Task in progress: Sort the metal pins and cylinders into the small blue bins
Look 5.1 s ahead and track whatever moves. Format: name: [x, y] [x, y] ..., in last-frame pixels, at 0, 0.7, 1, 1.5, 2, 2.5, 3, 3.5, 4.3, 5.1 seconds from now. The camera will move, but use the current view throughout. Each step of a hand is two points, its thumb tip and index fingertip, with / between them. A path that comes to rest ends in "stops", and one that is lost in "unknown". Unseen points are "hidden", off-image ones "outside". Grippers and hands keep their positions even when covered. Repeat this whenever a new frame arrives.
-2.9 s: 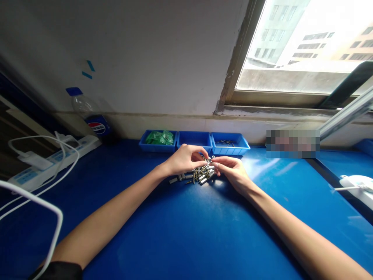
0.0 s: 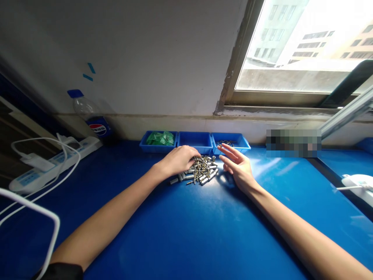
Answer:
thin metal pin: hidden hidden hidden [199, 152] [209, 162] [214, 159] hidden hidden hidden hidden
left hand: [197, 161]/[202, 160] [191, 159]/[194, 161] [191, 161]/[195, 163] [198, 154]/[200, 153] [208, 163]/[207, 156] [193, 159]/[196, 157] [190, 160]/[195, 162] [189, 160]/[195, 159] [208, 163]/[211, 160] [192, 159]/[196, 162]
right hand: [221, 158]/[221, 146] [220, 159]/[218, 149] [220, 160]/[218, 151] [218, 161]/[215, 154] [213, 168]/[211, 164] [218, 160]/[216, 158] [222, 156]/[223, 144] [223, 156]/[222, 151] [214, 167]/[212, 163] [221, 156]/[222, 145]

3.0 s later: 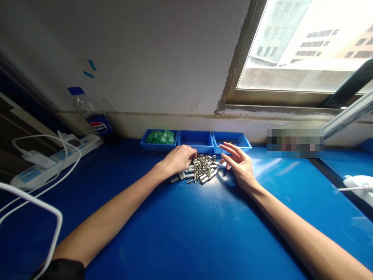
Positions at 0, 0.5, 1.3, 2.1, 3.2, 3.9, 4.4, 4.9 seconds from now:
thin metal pin: hidden hidden hidden hidden [205, 152] [210, 161] [212, 161] hidden
left hand: [190, 159]/[195, 160] [190, 159]/[195, 158] [208, 162]/[212, 159] [193, 158]/[197, 160] [203, 154]/[210, 153] [209, 163]/[211, 156] [207, 163]/[208, 156] [194, 162]/[198, 161]
right hand: [223, 155]/[224, 143] [223, 155]/[222, 150] [214, 166]/[213, 162] [222, 156]/[222, 144] [216, 162]/[215, 152] [215, 166]/[211, 162] [217, 161]/[215, 158] [223, 154]/[222, 145]

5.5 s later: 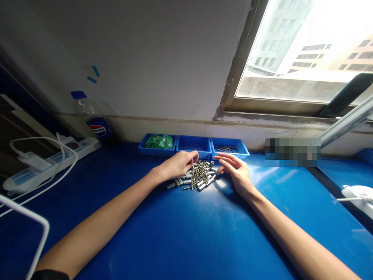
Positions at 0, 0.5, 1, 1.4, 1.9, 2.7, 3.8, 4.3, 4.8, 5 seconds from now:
thin metal pin: hidden hidden [209, 174] [217, 159] hidden hidden hidden hidden hidden hidden
left hand: [192, 165]/[196, 164] [196, 154]/[202, 148] [205, 165]/[208, 159] [190, 161]/[194, 161] [186, 163]/[193, 161] [204, 164]/[202, 162] [188, 163]/[193, 165] [187, 162]/[194, 161] [199, 164]/[206, 161] [203, 164]/[207, 162]
right hand: [220, 161]/[218, 155] [210, 172]/[208, 166] [209, 176]/[211, 175] [220, 162]/[220, 157] [220, 164]/[220, 154] [212, 172]/[211, 163] [219, 165]/[219, 152] [218, 166]/[218, 155] [212, 171]/[209, 162] [210, 172]/[208, 165]

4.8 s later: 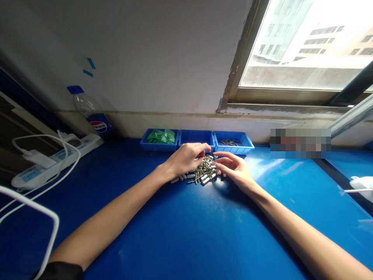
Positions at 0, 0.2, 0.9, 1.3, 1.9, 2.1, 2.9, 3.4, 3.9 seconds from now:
thin metal pin: hidden hidden hidden hidden [205, 154] [211, 156] [213, 161] hidden hidden
left hand: [203, 157]/[210, 154] [207, 157]/[211, 155] [194, 159]/[203, 159] [192, 158]/[200, 158] [205, 155]/[207, 154] [212, 156]/[207, 156] [211, 162]/[211, 160] [196, 160]/[203, 160] [195, 160]/[201, 158]
right hand: [216, 165]/[213, 156] [215, 166]/[212, 158] [223, 156]/[226, 139] [222, 157]/[221, 146] [220, 160]/[217, 151] [216, 165]/[214, 153] [217, 162]/[215, 159] [222, 155]/[223, 141] [222, 156]/[220, 147]

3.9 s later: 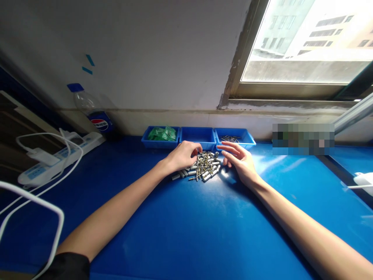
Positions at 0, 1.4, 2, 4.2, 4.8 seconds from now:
silver metal cylinder: hidden [210, 152] [200, 138] stops
left hand: [196, 157]/[202, 155] [209, 155]/[209, 152] [180, 159]/[187, 159] [180, 159]/[182, 158] [177, 155]/[183, 152]
right hand: [222, 153]/[221, 143] [212, 157]/[210, 152] [206, 139]/[202, 137] unknown

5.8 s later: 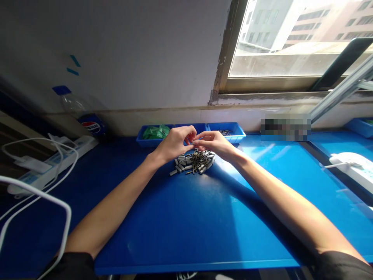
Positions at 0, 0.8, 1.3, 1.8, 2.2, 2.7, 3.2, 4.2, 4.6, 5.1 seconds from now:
silver metal cylinder: [193, 142] [199, 132] [199, 132] [199, 132] [199, 132] [199, 132] [199, 132] hidden hidden hidden
silver metal cylinder: hidden hidden hidden hidden hidden hidden [190, 144] [200, 135] [194, 135] hidden
silver metal cylinder: hidden hidden hidden hidden hidden hidden hidden hidden [181, 152] [194, 139]
thin metal pin: hidden hidden hidden [195, 141] [204, 137] hidden hidden hidden hidden hidden
left hand: [195, 145]/[195, 140] [177, 150]/[182, 154] [180, 146]/[186, 146] [198, 142]/[195, 139] [195, 146]/[197, 144] [186, 150]/[189, 152] [187, 147]/[194, 145] [186, 149]/[188, 149] [176, 154]/[183, 156] [194, 141]/[194, 136]
right hand: [195, 143]/[193, 140] [201, 140]/[199, 139] [201, 143]/[199, 141] [197, 145]/[195, 145] [204, 136]/[205, 137] [214, 132]/[213, 132] [208, 138]/[207, 138] [202, 136]/[202, 133] [204, 135]/[203, 132] [200, 146]/[197, 139]

